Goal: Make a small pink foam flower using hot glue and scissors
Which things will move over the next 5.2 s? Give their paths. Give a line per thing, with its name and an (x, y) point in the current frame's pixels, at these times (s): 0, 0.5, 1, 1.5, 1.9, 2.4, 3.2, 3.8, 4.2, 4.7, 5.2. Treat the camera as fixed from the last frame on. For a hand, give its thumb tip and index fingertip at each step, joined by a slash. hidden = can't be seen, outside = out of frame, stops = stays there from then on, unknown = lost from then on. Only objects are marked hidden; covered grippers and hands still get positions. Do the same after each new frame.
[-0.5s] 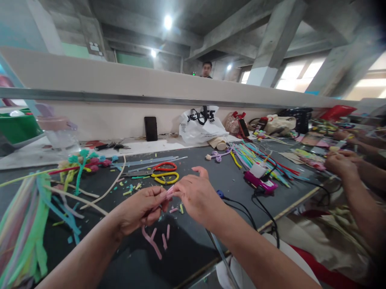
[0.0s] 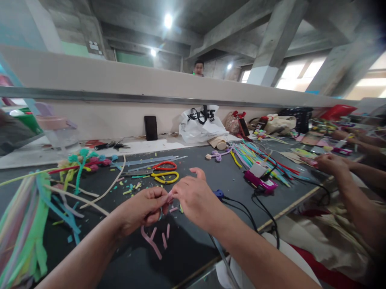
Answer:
pink foam flower with long stem: (169, 197) (169, 195) (170, 191) (170, 194) (171, 194) (170, 195) (159, 179) (158, 177) stops
blue hot glue gun: (218, 194) (218, 194) (218, 194) (218, 194) (218, 194) (218, 194) (218, 194) (218, 194) (198, 195) (188, 186) (190, 193)
left hand: (170, 194)/(167, 206) (174, 194)/(167, 208) (174, 192)/(168, 207) (170, 193)/(170, 206) (171, 196)/(168, 208) (167, 193)/(169, 208) (155, 178)/(162, 184) (154, 180)/(160, 185) stops
right hand: (180, 194)/(175, 199) (177, 188)/(174, 191) (173, 191)/(168, 191) (175, 192)/(172, 193) (174, 194)/(171, 196) (173, 192)/(172, 193) (196, 179)/(191, 179) (208, 193)/(204, 186) (212, 207)/(201, 188) (185, 207)/(180, 202) (206, 200)/(195, 189)

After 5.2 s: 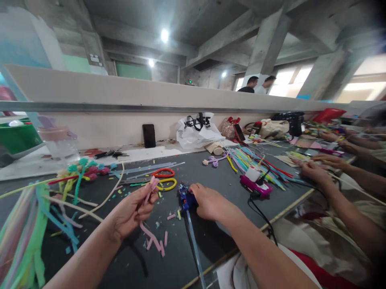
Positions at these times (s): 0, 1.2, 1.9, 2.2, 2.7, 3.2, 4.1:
pink foam flower with long stem: (153, 184) (156, 178) (155, 179) (154, 179) (153, 178) (160, 185) (169, 196)
blue hot glue gun: (186, 199) (183, 190) (181, 194) (182, 192) (195, 192) (215, 198) (215, 198)
short pink foam piece: (171, 216) (171, 216) (171, 216) (171, 216) (171, 216) (171, 216) (173, 198)
left hand: (152, 185)/(155, 192) (155, 185)/(157, 190) (155, 185)/(156, 191) (154, 186)/(155, 191) (153, 187)/(155, 189) (158, 190)/(160, 195) (168, 200)/(164, 209)
right hand: (202, 206)/(192, 194) (178, 199)/(183, 199) (175, 203)/(187, 202) (176, 201)/(185, 198) (201, 204)/(200, 193) (178, 208)/(175, 210) (176, 195)/(174, 201)

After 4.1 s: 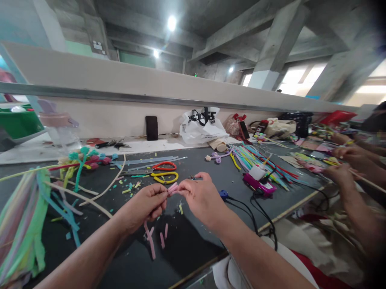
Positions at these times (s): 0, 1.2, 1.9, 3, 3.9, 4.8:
pink foam flower with long stem: (172, 189) (171, 192) (173, 192) (172, 192) (171, 189) (162, 190)
blue hot glue gun: (222, 194) (222, 194) (222, 194) (222, 194) (222, 194) (202, 194)
left hand: (171, 194)/(167, 202) (171, 195)/(166, 203) (175, 194)/(168, 205) (168, 192)/(169, 203) (168, 190)/(169, 197) (163, 192)/(166, 193)
right hand: (179, 189)/(177, 194) (179, 191)/(175, 191) (174, 194)/(170, 189) (172, 197)/(167, 184) (191, 177)/(194, 189) (219, 193)/(208, 186)

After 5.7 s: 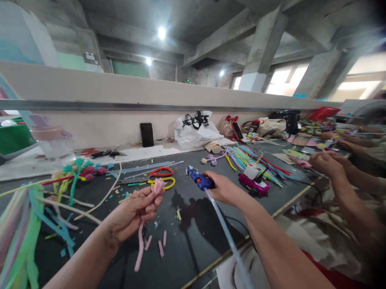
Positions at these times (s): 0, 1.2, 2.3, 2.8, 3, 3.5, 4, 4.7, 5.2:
pink foam flower with long stem: (158, 187) (154, 181) (152, 181) (156, 184) (158, 186) (152, 185) (158, 189) (168, 197) (168, 198)
blue hot glue gun: (201, 180) (183, 206) (185, 198) (194, 192) (194, 192) (209, 195) stops
short pink foam piece: (165, 238) (165, 238) (165, 238) (165, 238) (165, 238) (165, 238) (170, 220) (171, 200) hidden
left hand: (157, 193)/(164, 192) (155, 188)/(158, 186) (155, 189)/(157, 187) (157, 186)/(162, 190) (157, 189)/(163, 193) (152, 193)/(158, 194) (158, 193)/(163, 196) (168, 201)/(167, 208) (168, 204)/(166, 211)
right hand: (207, 190)/(201, 181) (182, 209)/(185, 207) (177, 206)/(182, 199) (202, 201)/(201, 190) (208, 200)/(199, 185) (170, 226)/(165, 227) (176, 217)/(171, 223) (173, 198)/(173, 202) (174, 198)/(172, 203)

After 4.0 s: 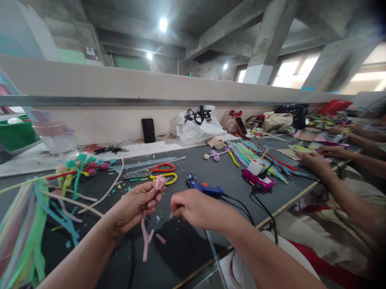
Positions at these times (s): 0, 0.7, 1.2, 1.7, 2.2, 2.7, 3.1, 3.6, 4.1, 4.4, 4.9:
pink foam flower with long stem: (160, 184) (169, 192) (169, 193) (169, 195) (170, 195) (170, 194) (167, 188) (167, 187) (171, 190) stops
short pink foam piece: (172, 215) (172, 195) hidden hidden hidden hidden hidden hidden hidden hidden hidden
left hand: (160, 189)/(165, 191) (170, 196)/(169, 203) (170, 199)/(168, 206) (168, 200)/(167, 209) (168, 200)/(166, 209) (170, 199)/(168, 195) (167, 192)/(163, 190) (163, 187)/(161, 188) (166, 190)/(166, 192) (167, 194)/(165, 196) (170, 194)/(168, 193)
right hand: (178, 212)/(173, 218) (175, 193)/(175, 197) (175, 193)/(174, 198) (172, 196)/(171, 200) (173, 199)/(167, 197) (175, 195)/(172, 195) (168, 194)/(166, 184) (171, 199)/(167, 180) (170, 197)/(169, 185) (171, 195)/(169, 191) (172, 198)/(170, 185)

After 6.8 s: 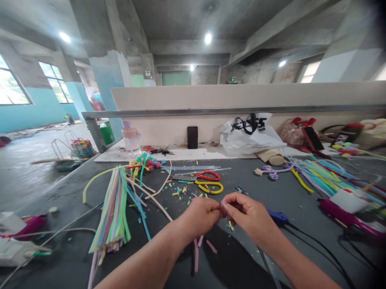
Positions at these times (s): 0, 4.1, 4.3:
teal foam flower with long stem: (144, 161) (136, 150) hidden
right hand: (224, 205)/(223, 207) (133, 150)/(133, 151) unknown

